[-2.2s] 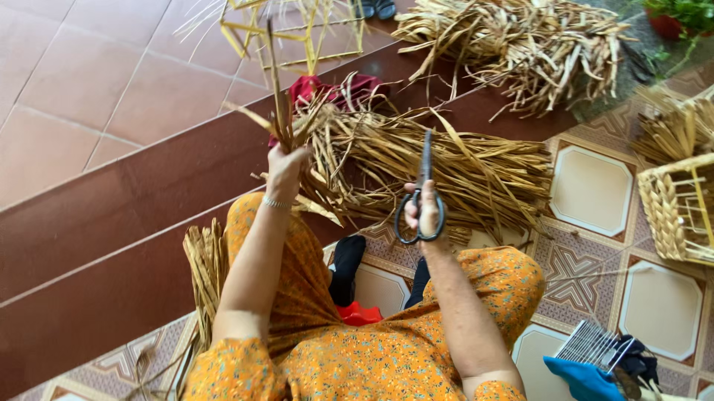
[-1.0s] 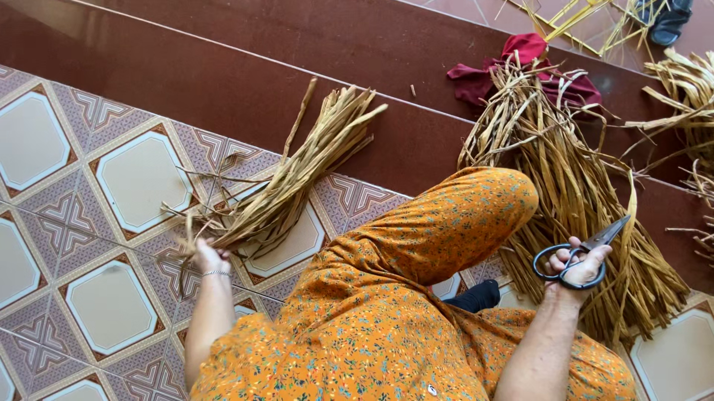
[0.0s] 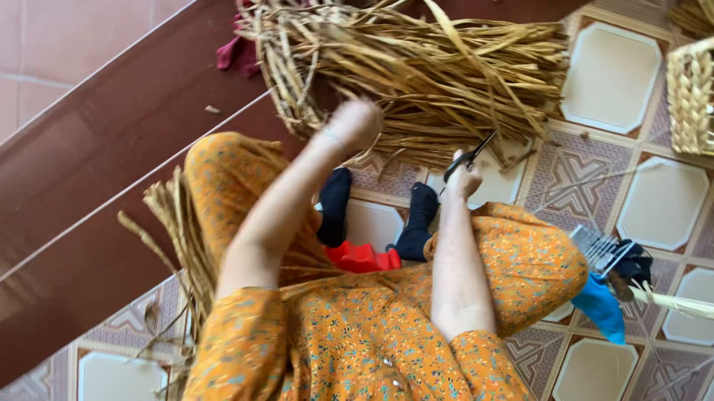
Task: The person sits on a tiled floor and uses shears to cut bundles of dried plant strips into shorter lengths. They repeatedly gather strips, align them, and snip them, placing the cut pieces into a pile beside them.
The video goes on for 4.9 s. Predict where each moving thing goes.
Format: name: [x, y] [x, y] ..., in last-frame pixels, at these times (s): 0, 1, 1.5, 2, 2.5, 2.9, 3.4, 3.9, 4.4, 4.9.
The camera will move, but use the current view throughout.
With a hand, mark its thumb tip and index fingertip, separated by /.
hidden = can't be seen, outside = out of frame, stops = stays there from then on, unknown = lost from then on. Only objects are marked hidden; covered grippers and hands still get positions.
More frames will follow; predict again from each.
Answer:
black metal shears: [466, 159] [474, 138] [479, 165] stops
bundle of long dried plant strips: hidden [391, 139] [372, 44] [370, 38] [336, 106] [328, 89] [369, 106] [347, 106] [334, 103] [356, 101]
left hand: [373, 120]/[365, 123] [374, 154]/[367, 149] [382, 114]/[387, 95] [374, 150]/[380, 116] [295, 60]/[286, 22] [286, 57]/[296, 28] [242, 49]/[248, 43] [315, 65]/[331, 74] [317, 67]/[333, 54] [361, 91]/[372, 75]
right hand: [461, 145]/[461, 155] [473, 142]/[474, 143] [500, 62]/[415, 21] [374, 89]/[367, 71] [339, 121]/[328, 102] [334, 114]/[322, 106] [374, 92]/[361, 86] [363, 102]/[354, 100] [356, 103]/[340, 103] [372, 90]/[363, 59]

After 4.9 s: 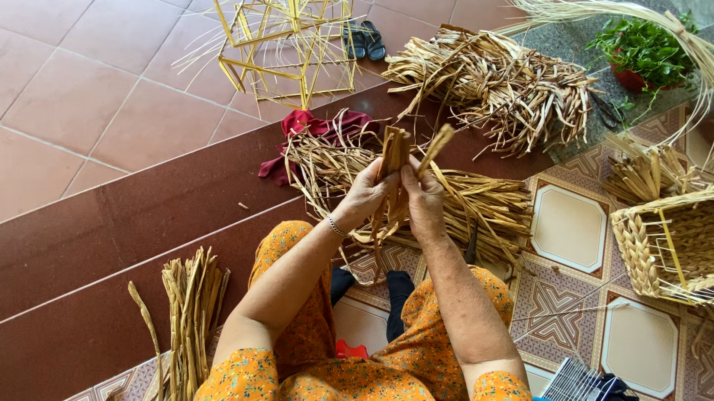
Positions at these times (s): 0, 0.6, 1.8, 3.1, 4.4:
black metal shears: [472, 243] [472, 243] [472, 243] [541, 218] [413, 200]
bundle of long dried plant strips: [393, 178] [392, 176] [334, 145] [360, 169] [361, 188]
left hand: [396, 174]/[403, 167] [394, 174]/[402, 163] [322, 118]/[327, 115] [371, 164]/[370, 161] [365, 170]/[379, 171]
right hand: [406, 169]/[400, 155] [394, 182]/[385, 189] [455, 195]/[457, 178] [537, 229]/[520, 221] [407, 204]/[398, 200]

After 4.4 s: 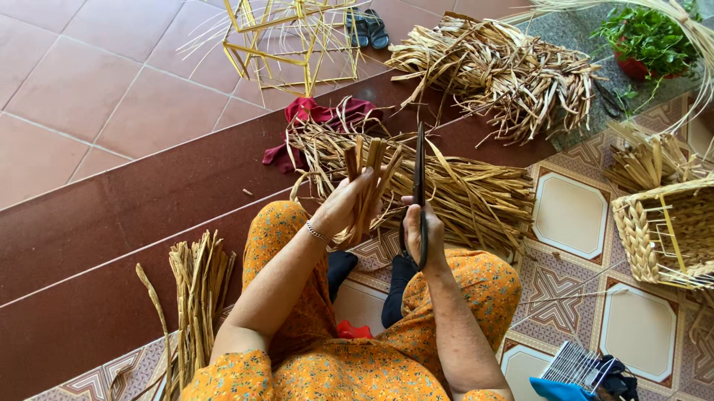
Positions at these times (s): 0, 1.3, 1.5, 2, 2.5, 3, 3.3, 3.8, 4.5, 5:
black metal shears: [418, 200] [399, 206] [398, 204] [399, 209] [398, 208] [399, 206] [403, 206] [398, 210] [391, 216] [400, 210]
bundle of long dried plant strips: [366, 189] [366, 187] [366, 187] [366, 186] [364, 185] [365, 185] [367, 186] [360, 166] [358, 162] [362, 178]
left hand: [370, 172]/[384, 173] [380, 189]/[380, 180] [375, 176]/[380, 182] [361, 163]/[380, 183] [372, 173]/[374, 180] [376, 177]/[377, 177] [376, 177]/[377, 183] [373, 168]/[360, 160] [363, 164]/[348, 143] [377, 172]/[380, 172]
right hand: [413, 207]/[403, 201] [396, 215]/[391, 206] [396, 214]/[391, 209] [402, 226]/[389, 210] [398, 222]/[391, 203] [396, 219]/[393, 203] [400, 215]/[391, 211] [389, 225]/[397, 200] [379, 228]/[394, 204] [401, 220]/[389, 205]

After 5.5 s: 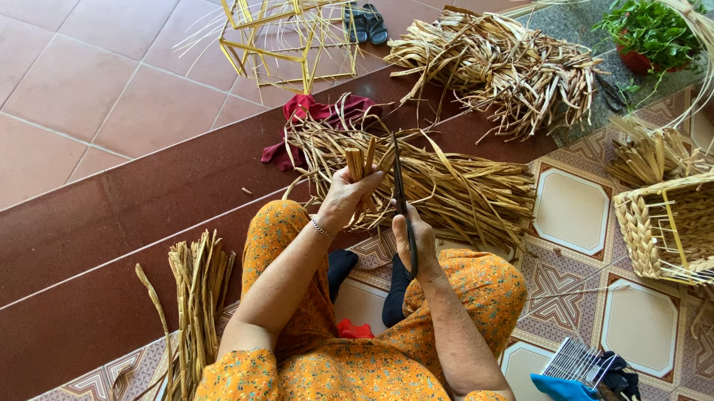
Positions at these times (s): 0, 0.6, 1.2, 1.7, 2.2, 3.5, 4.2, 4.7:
black metal shears: [402, 205] [409, 202] [453, 181] [418, 216] [411, 221] [450, 178] [460, 127] [491, 167]
bundle of long dried plant strips: [363, 178] [371, 178] [391, 194] [379, 183] [373, 185] [432, 140] [422, 131] [340, 150]
left hand: [379, 173]/[380, 172] [386, 177]/[384, 173] [397, 194]/[406, 180] [387, 180]/[391, 177] [385, 181]/[389, 181] [446, 156]/[454, 136] [409, 224]/[404, 211] [342, 132]/[366, 152]
right hand: [399, 217]/[395, 202] [393, 216]/[399, 200] [414, 190]/[438, 171] [418, 233]/[410, 209] [404, 239]/[406, 214] [407, 197]/[427, 175] [413, 137]/[434, 114] [471, 169]/[472, 157]

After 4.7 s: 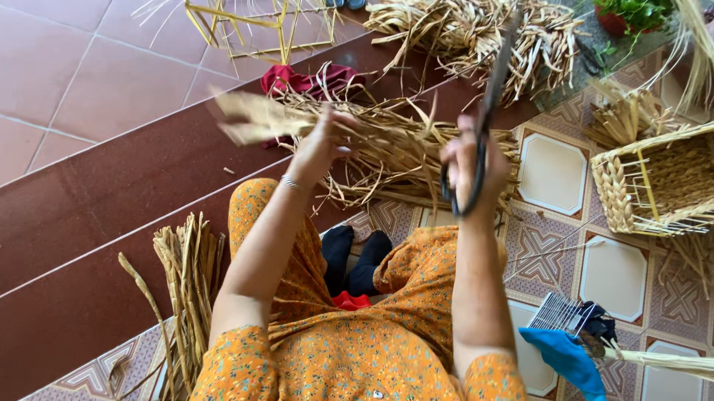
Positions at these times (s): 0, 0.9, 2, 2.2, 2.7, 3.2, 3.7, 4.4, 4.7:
black metal shears: [481, 134] [440, 171] [419, 171] [410, 170] [427, 198] [418, 198] [415, 198] [420, 196] [429, 192]
bundle of long dried plant strips: [324, 125] [381, 184] [394, 165] [391, 163] [358, 160] [356, 166] stops
left hand: [325, 106]/[352, 126] [349, 172]/[370, 188] [407, 169]/[410, 168] [402, 166]/[409, 164] [372, 158]/[379, 159] [364, 162]/[373, 167] [363, 165]/[370, 167] [362, 170]/[362, 155] [359, 167]/[360, 153]
right hand: [461, 137]/[461, 125] [417, 173]/[418, 161] [391, 182]/[417, 165] [389, 186]/[413, 164] [416, 213]/[425, 187] [407, 215]/[416, 189] [405, 211]/[416, 187] [406, 221]/[426, 186] [412, 214]/[443, 184]

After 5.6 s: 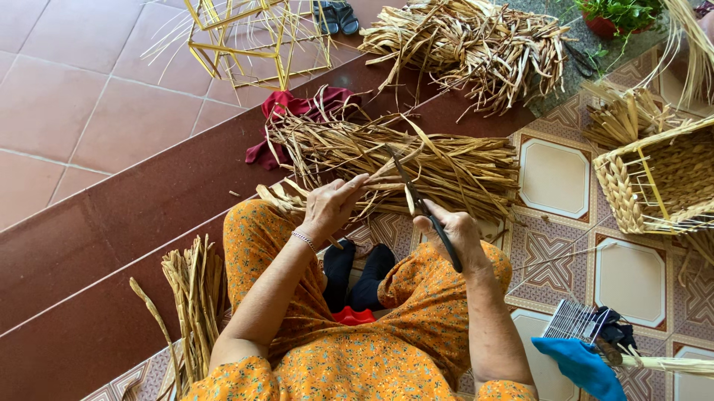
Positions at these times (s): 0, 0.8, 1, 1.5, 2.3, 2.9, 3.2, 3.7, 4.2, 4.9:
black metal shears: [423, 207] [427, 209] [454, 196] [421, 195] [429, 212] [424, 206] [423, 208] [432, 194] [469, 202] [473, 193]
bundle of long dried plant strips: [351, 187] [349, 190] [330, 182] [317, 185] [198, 131] outside outside hidden hidden hidden
left hand: [362, 190]/[367, 176] [353, 194]/[357, 183] [336, 183]/[343, 177] [321, 181]/[329, 182] [203, 119]/[213, 130] outside outside [136, 399]/[134, 396] [384, 221]/[379, 223] [385, 245]/[381, 244]
right hand: [419, 223]/[428, 199] [431, 217]/[417, 206] [458, 208]/[437, 197] [432, 202]/[408, 187] [426, 195]/[416, 207] [421, 188]/[416, 205] [417, 189]/[414, 206] [427, 184]/[420, 196] [460, 192]/[459, 205] [466, 185]/[461, 193]

